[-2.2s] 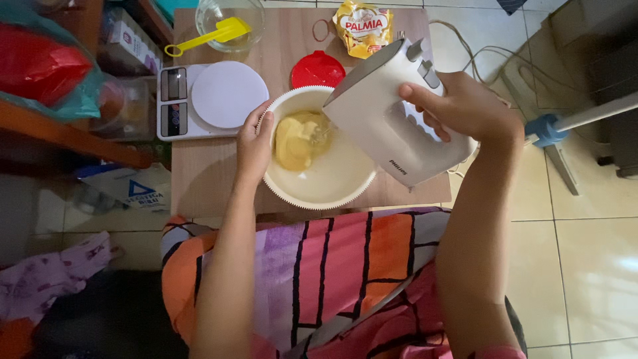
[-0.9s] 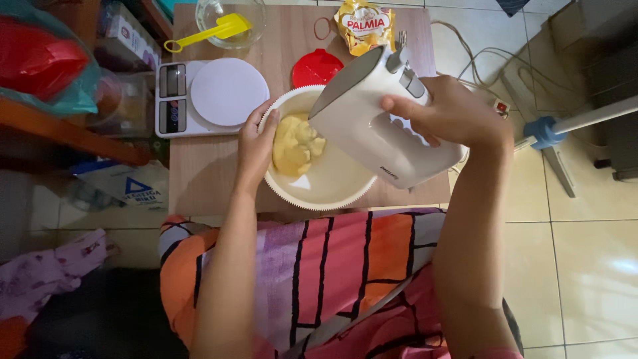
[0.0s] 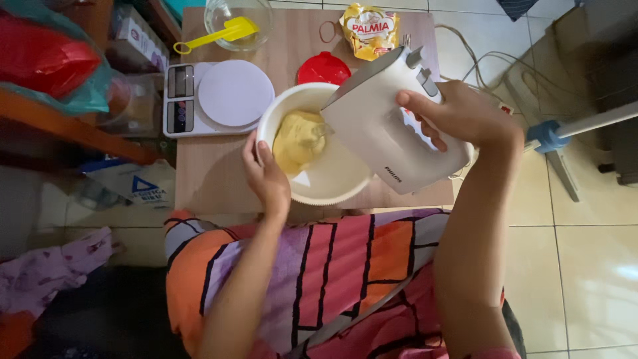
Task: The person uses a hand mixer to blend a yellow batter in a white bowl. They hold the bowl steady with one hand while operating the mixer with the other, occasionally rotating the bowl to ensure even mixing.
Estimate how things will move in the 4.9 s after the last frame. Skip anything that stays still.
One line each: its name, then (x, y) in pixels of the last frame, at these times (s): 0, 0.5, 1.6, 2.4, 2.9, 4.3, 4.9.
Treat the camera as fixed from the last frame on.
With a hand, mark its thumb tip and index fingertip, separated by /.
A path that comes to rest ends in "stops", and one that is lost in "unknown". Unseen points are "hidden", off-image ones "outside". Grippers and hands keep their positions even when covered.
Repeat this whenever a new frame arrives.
white Philips hand mixer: (389, 120) (399, 118) (393, 114) (385, 112) (379, 110) (351, 127) (359, 124)
white mixing bowl: (316, 145) (328, 149) stops
left hand: (257, 142)/(253, 134) (276, 119)/(279, 111) (280, 114)/(281, 106) (279, 114)/(283, 107) (279, 114)/(284, 107) (271, 111)/(287, 104) (271, 111)/(287, 103)
right hand: (398, 98)/(422, 129) (404, 91)/(433, 122) (399, 90)/(423, 116) (388, 88)/(421, 112) (378, 89)/(410, 111) (343, 159)/(381, 125) (344, 115)/(363, 77)

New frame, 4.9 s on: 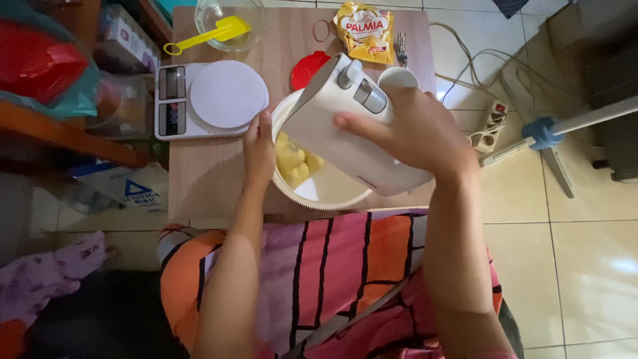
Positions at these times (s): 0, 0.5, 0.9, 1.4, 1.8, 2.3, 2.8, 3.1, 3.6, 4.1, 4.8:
white Philips hand mixer: (353, 128) (354, 128) (359, 129) (371, 111) (374, 109) (364, 114) (378, 113) (372, 113) (361, 120) (366, 119) (358, 122)
white mixing bowl: (325, 149) (317, 144) (312, 143) (311, 136) (314, 136) (317, 135) (321, 143) (321, 141) (324, 140) (325, 142) (325, 147)
left hand: (264, 113)/(280, 104) (294, 178)/(258, 168) (264, 165)/(245, 149) (256, 142)/(244, 126) (260, 134)/(253, 116) (263, 127)/(258, 110) (275, 115)/(277, 100) (277, 115)/(278, 99) (276, 114)/(275, 100) (278, 112)/(276, 101) (276, 109)/(283, 98)
right hand: (338, 119)/(357, 79) (341, 111)/(365, 85) (352, 116)/(377, 117) (372, 76)/(403, 110) (376, 76)/(409, 109) (359, 87)/(394, 110) (371, 94)/(400, 98) (367, 89)/(402, 114) (361, 143)/(389, 119) (374, 144)/(418, 122) (359, 139)/(407, 122)

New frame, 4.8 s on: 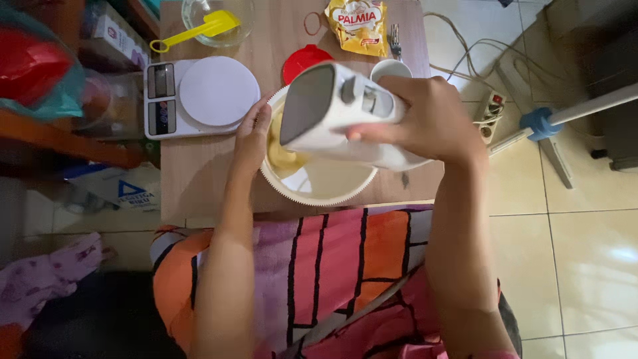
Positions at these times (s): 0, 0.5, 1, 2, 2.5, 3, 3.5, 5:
white Philips hand mixer: (349, 118) (347, 117) (335, 120) (324, 135) (355, 120) (367, 115) (379, 122) (396, 124)
white mixing bowl: (318, 144) (319, 144) (318, 144) (321, 139) (312, 140) (308, 139) (309, 155) (309, 157)
left hand: (267, 106)/(275, 94) (268, 105)/(275, 95) (268, 106)/(276, 95) (256, 102)/(275, 92) (275, 168)/(250, 157) (251, 132)/(246, 118) (264, 111)/(267, 100) (264, 118)/(264, 111)
right hand: (349, 136)/(398, 117) (336, 110)/(379, 109) (319, 110)/(370, 114) (313, 164)/(358, 145) (351, 88)/(367, 108) (359, 85)/(382, 118) (378, 108)/(408, 141) (399, 105)/(456, 151)

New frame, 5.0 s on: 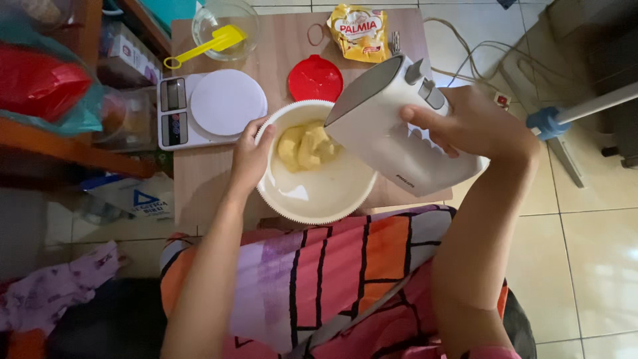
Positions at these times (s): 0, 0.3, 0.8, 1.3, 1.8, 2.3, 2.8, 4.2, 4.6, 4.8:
white Philips hand mixer: (397, 128) (389, 126) (377, 132) (375, 131) (373, 132) (366, 136) (359, 139) (377, 138) stops
white mixing bowl: (315, 163) (317, 163) (319, 164) (320, 164) (320, 166) (319, 166) (319, 167) (301, 167) (304, 164) (305, 162)
left hand: (271, 126)/(271, 119) (278, 126)/(276, 119) (276, 125)/(278, 117) (275, 123)/(281, 116) (274, 120)/(289, 118) (274, 119)/(289, 121) (275, 119)/(289, 116) (261, 154)/(239, 145) (251, 148)/(228, 147) (251, 146)/(229, 144)
right hand: (400, 109)/(457, 151) (392, 114)/(433, 144) (372, 127)/(410, 132) (373, 135)/(414, 137) (372, 136)/(404, 134) (364, 150)/(380, 125) (358, 155)/(396, 139) (378, 130)/(428, 155) (376, 134)/(424, 153) (374, 137)/(427, 156)

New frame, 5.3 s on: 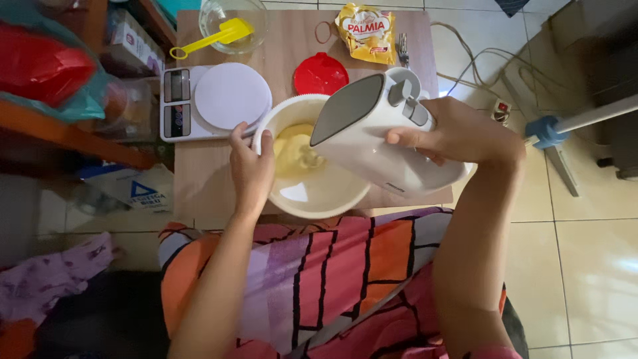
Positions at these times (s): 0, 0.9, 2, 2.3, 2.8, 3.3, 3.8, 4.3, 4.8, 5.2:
white Philips hand mixer: (383, 135) (383, 137) (384, 139) (374, 140) (365, 137) (377, 134) (375, 130) (380, 126) (366, 131) (358, 129)
white mixing bowl: (312, 157) (295, 169) (312, 152) (313, 154) (317, 160) (307, 166) (315, 161) (324, 156) stops
left hand: (265, 134)/(245, 126) (256, 152)/(226, 155) (268, 117)/(252, 103) (275, 117)/(263, 101) (283, 107)/(282, 101) (263, 113)/(262, 121) (243, 123)/(256, 126) (261, 117)/(273, 112) (269, 104)/(267, 108) (269, 108)/(268, 110)
right hand: (382, 139)/(423, 148) (389, 136)/(428, 161) (379, 150)/(414, 108) (369, 151)/(407, 146) (363, 149)/(385, 131) (386, 138)/(421, 159) (377, 146)/(407, 156) (391, 146)/(408, 134) (371, 165)/(387, 130) (365, 158)/(383, 123)

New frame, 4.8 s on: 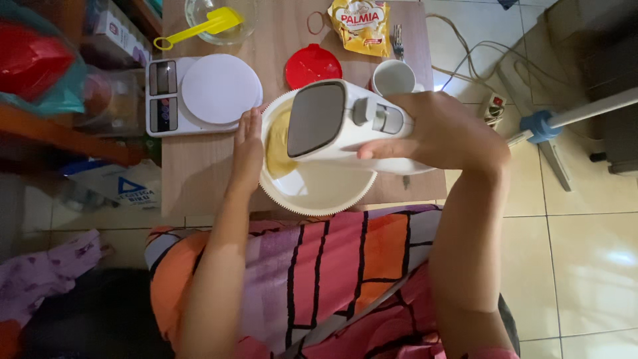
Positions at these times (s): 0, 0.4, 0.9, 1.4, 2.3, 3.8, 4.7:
white Philips hand mixer: (357, 128) (349, 125) (348, 122) (350, 122) (325, 122) (388, 133) (398, 130)
white mixing bowl: (318, 153) (319, 152) (320, 153) (319, 153) (319, 158) (323, 164) (326, 164)
left hand: (257, 99)/(257, 102) (258, 102)/(258, 104) (256, 104)/(262, 102) (256, 107)/(259, 107) (245, 110)/(273, 108) (284, 110)/(287, 106) (289, 115)/(291, 110)
right hand: (362, 163)/(379, 126) (356, 156)/(375, 120) (343, 145)/(368, 111) (343, 124)/(369, 97) (302, 142)/(338, 86) (385, 137)/(412, 141) (400, 138)/(428, 100)

